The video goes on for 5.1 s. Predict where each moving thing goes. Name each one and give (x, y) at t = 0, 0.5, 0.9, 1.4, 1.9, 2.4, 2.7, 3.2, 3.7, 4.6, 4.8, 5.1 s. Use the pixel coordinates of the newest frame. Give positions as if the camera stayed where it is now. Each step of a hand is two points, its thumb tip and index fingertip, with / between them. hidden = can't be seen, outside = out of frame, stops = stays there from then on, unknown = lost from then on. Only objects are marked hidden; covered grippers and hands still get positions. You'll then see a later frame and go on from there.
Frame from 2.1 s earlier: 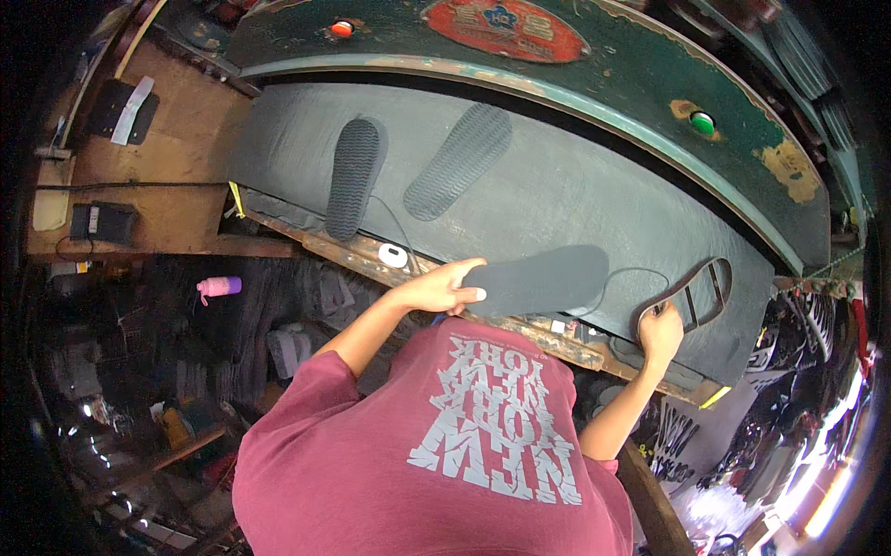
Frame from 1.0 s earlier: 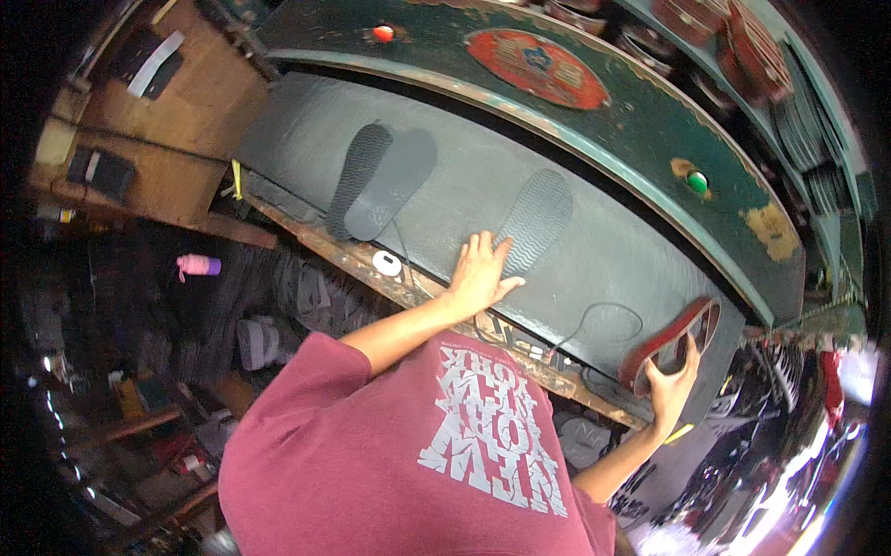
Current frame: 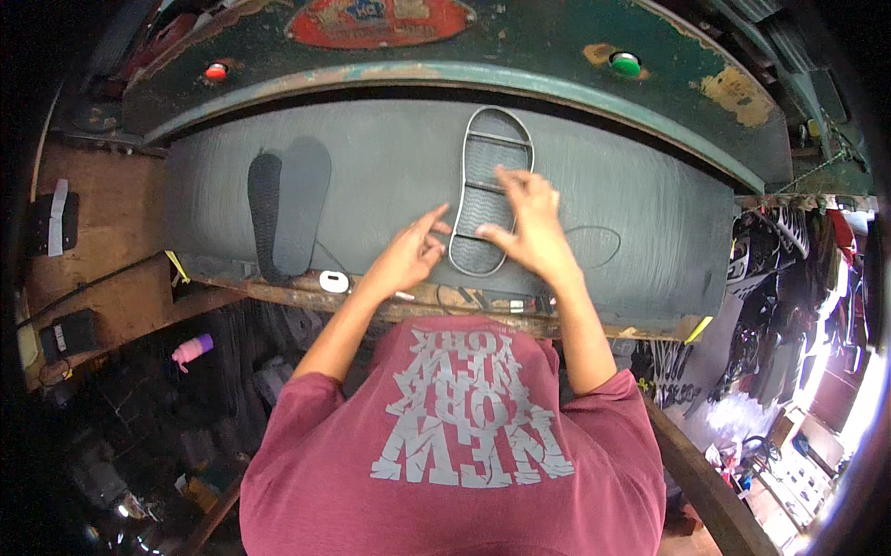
sole-shaped metal cutting die: (490, 189) (489, 192) (490, 192) (486, 195) (482, 195) (489, 194) (492, 192) (478, 221) stops
left hand: (436, 248)/(443, 205) (447, 254)/(462, 211) (446, 255)/(463, 211) (453, 236)/(457, 194) (451, 241)/(458, 194) (453, 230)/(457, 192) (451, 223)/(458, 186) (175, 136)/(186, 116) (143, 182)/(126, 178) (149, 226)/(135, 226) (156, 228)/(140, 224) (299, 282)/(293, 272)
right hand: (492, 232)/(508, 171) (500, 274)/(518, 205) (503, 272)/(518, 207) (500, 277)/(515, 207) (498, 276)/(517, 205) (502, 273)/(517, 206) (511, 265)/(522, 205) (646, 100)/(693, 79) (635, 142)/(712, 130) (614, 225)/(683, 218) (608, 232)/(683, 229) (488, 298)/(505, 279)

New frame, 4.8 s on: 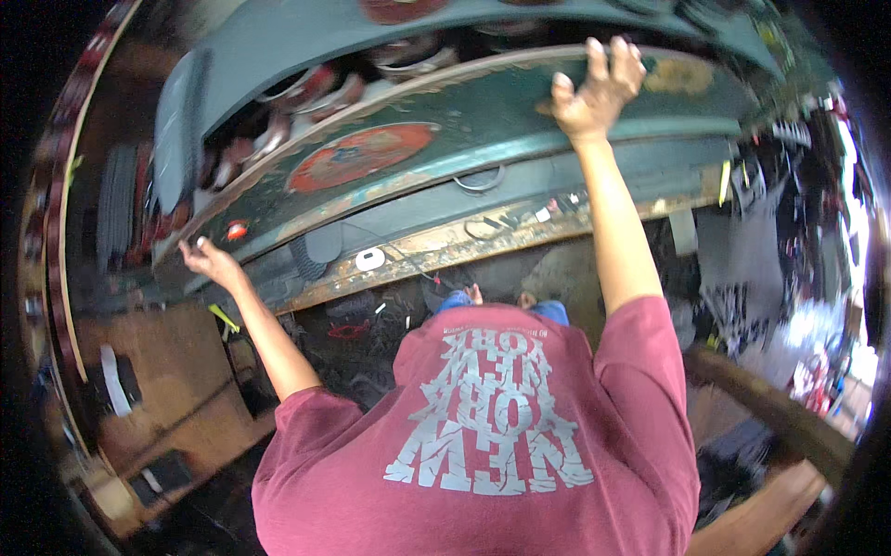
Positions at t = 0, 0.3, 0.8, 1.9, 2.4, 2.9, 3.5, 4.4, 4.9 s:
sole-shaped metal cutting die: (479, 178) (479, 178) (479, 178) (479, 178) (479, 178) (483, 123) (575, 124) (609, 95) (612, 89)
gray treaded rubber sole: (479, 148) (479, 148) (479, 148) (479, 148) (479, 148) (474, 134) (427, 171) (418, 181) (418, 181)
thin rubber trim strip: hidden hidden hidden hidden hidden hidden (432, 129) (501, 145) (371, 235)
curved thin rubber strip: (572, 124) (572, 124) (572, 124) (572, 124) (572, 124) (572, 124) (572, 124) (572, 124) (535, 182)
left hand: (200, 238)/(184, 243) (339, 261)/(331, 255) (420, 242)/(411, 239) (454, 210)/(422, 195) (428, 238)/(414, 233) (465, 172)/(461, 169) (385, 189)/(368, 201) (491, 207)/(494, 201) (403, 241)/(386, 235)
right hand: (552, 76)/(591, 39) (509, 211)/(515, 185) (489, 248)/(502, 214) (492, 205)/(507, 165) (486, 239)/(492, 202) (476, 182)/(477, 148) (617, 140)/(597, 145) (590, 128)/(605, 106) (547, 182)/(553, 172)

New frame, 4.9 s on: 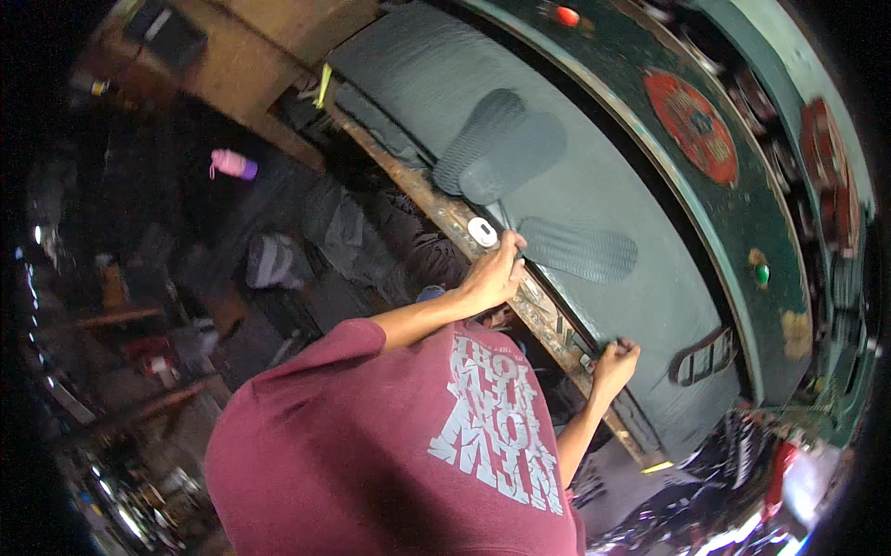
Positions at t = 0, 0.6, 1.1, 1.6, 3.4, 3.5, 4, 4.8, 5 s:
smooth gray sole marked 7/5: (514, 157) (514, 157) (514, 157) (528, 153) (669, 376) (664, 410) (624, 363) (667, 334) (670, 336)
dark treaded rubber sole: (475, 136) (475, 136) (475, 136) (497, 123) (598, 363) (605, 382) hidden hidden hidden
gray treaded rubber sole: (578, 249) (578, 249) (578, 249) (578, 249) hidden (680, 444) (628, 380) (663, 344) (667, 343)
thin rubber trim strip: (507, 222) (505, 272) hidden hidden hidden hidden hidden hidden hidden
curved thin rubber strip: (620, 345) (457, 261) hidden hidden hidden hidden hidden hidden hidden
white chalk stick: hidden hidden hidden hidden hidden hidden (581, 317) (605, 353) hidden
left hand: (518, 257)/(515, 237) (502, 303)/(519, 249) (328, 224)/(312, 181) (499, 201)/(501, 154) (523, 299)/(530, 287) (521, 308)/(530, 295) (578, 324)/(590, 319) (599, 350)/(601, 340) (599, 320)/(599, 311)
right hand: (620, 346)/(628, 345) (511, 274)/(539, 280) (542, 275)/(531, 277) (561, 252)/(547, 257) (659, 397)/(663, 345) (658, 440)/(670, 391) (616, 402)/(599, 341) (648, 368)/(624, 304) (654, 364)/(629, 301)

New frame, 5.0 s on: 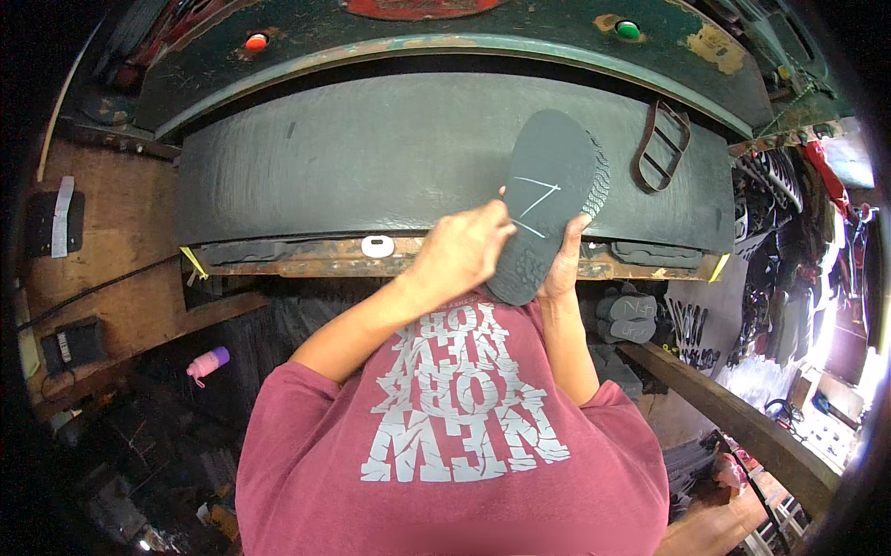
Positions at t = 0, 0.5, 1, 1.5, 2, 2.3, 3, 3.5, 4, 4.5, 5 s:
sole-shaped metal cutting die: (661, 146) (661, 146) (661, 146) (661, 146) (660, 145) (600, 141) (387, 129) outside outside outside outside
smooth gray sole marked 7/5: (544, 204) (557, 196) (535, 159) (512, 165) (325, 185) (208, 192) stops
left hand: (508, 229)/(499, 223) (447, 239)/(438, 237) (476, 210)/(465, 188) (466, 213)/(457, 193) (316, 220)/(292, 212) (384, 183)/(377, 149) (409, 197)/(397, 177) (279, 102)/(248, 91) outside outside outside
right hand: (594, 217)/(522, 184) (603, 203)/(541, 167) (580, 178)/(586, 130) (544, 180)/(550, 143) (623, 186)/(654, 156) (563, 184)/(594, 155) (389, 148)/(395, 74) outside outside outside unknown

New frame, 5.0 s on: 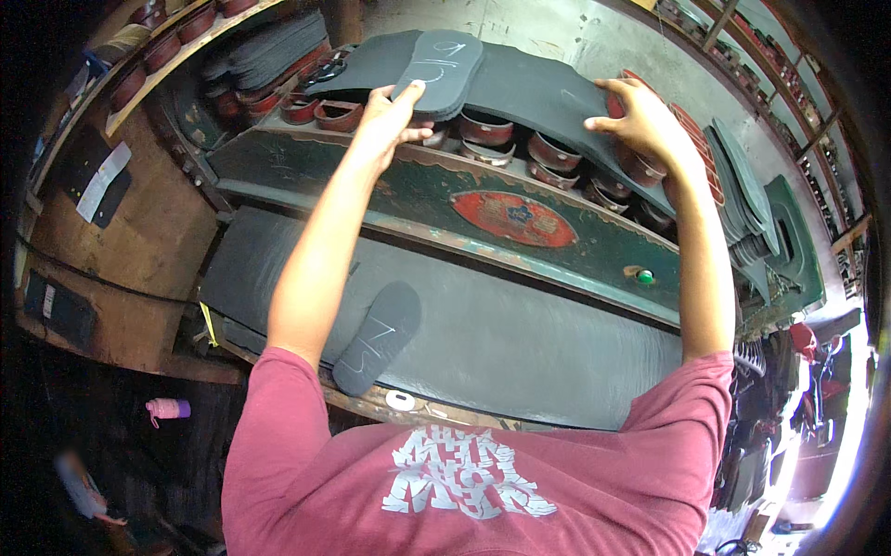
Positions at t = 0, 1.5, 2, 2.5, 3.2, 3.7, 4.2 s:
smooth gray sole marked 7/5: (377, 338) (299, 361) (459, 25) (465, 89) stops
gray sole marked 9/5: (437, 72) (452, 200) (439, 336) (452, 346) stops
stack of red cutting dies: (638, 128) (644, 129) (644, 129) (644, 129) (645, 108) (620, 92) (572, 77)
left hand: (424, 80)/(409, 88) (291, 358)/(294, 333) (425, 39)/(431, 44) (612, 91)/(590, 87) (650, 108)/(638, 110) (618, 85)/(606, 86) (563, 72)/(559, 78)
right hand: (589, 123)/(599, 81) (476, 278)/(468, 270) (442, 384)/(440, 395) (657, 216)/(666, 195) (681, 117)/(671, 108) (652, 85)/(628, 78) (593, 100)/(595, 79)

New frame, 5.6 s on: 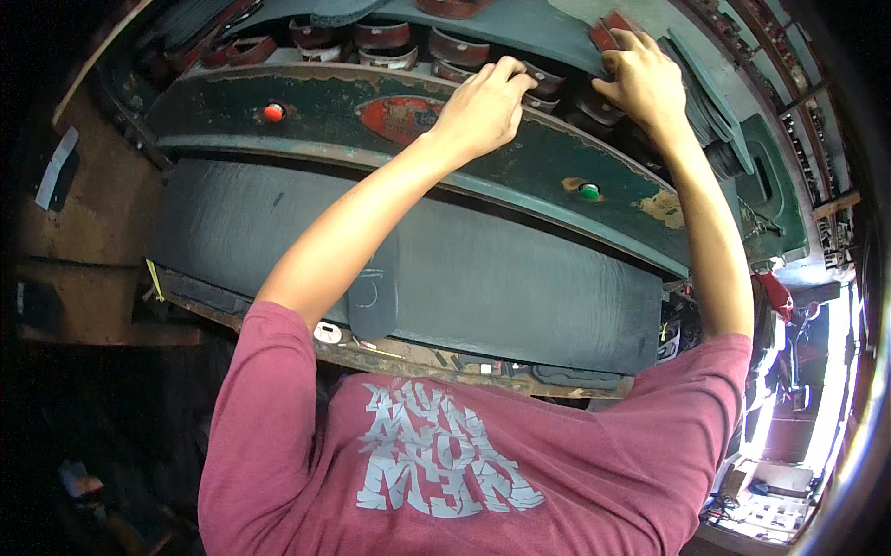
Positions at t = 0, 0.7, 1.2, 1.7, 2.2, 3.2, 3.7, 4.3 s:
gray sole marked 9/5: (373, 285) (373, 285) (373, 285) (373, 285) (368, 251) (485, 300) (551, 313) (474, 284)
red sole-shaped cutting die: hidden (540, 84) (472, 170) (247, 255) (269, 240) (278, 241) (264, 238) (388, 241)
left hand: (518, 98)/(530, 81) (537, 83)/(542, 66) (442, 277)/(414, 253) (294, 305)/(284, 304) (305, 305)/(299, 296) (387, 277)/(385, 263) (276, 256)/(262, 248) (390, 312)/(359, 305)
right hand: (604, 80)/(611, 59) (613, 64)/(628, 56) (609, 73)/(612, 45) (520, 156)/(535, 123) (384, 298)/(408, 259) (497, 316)/(511, 308) (571, 324)/(577, 319) (496, 301)/(504, 291)

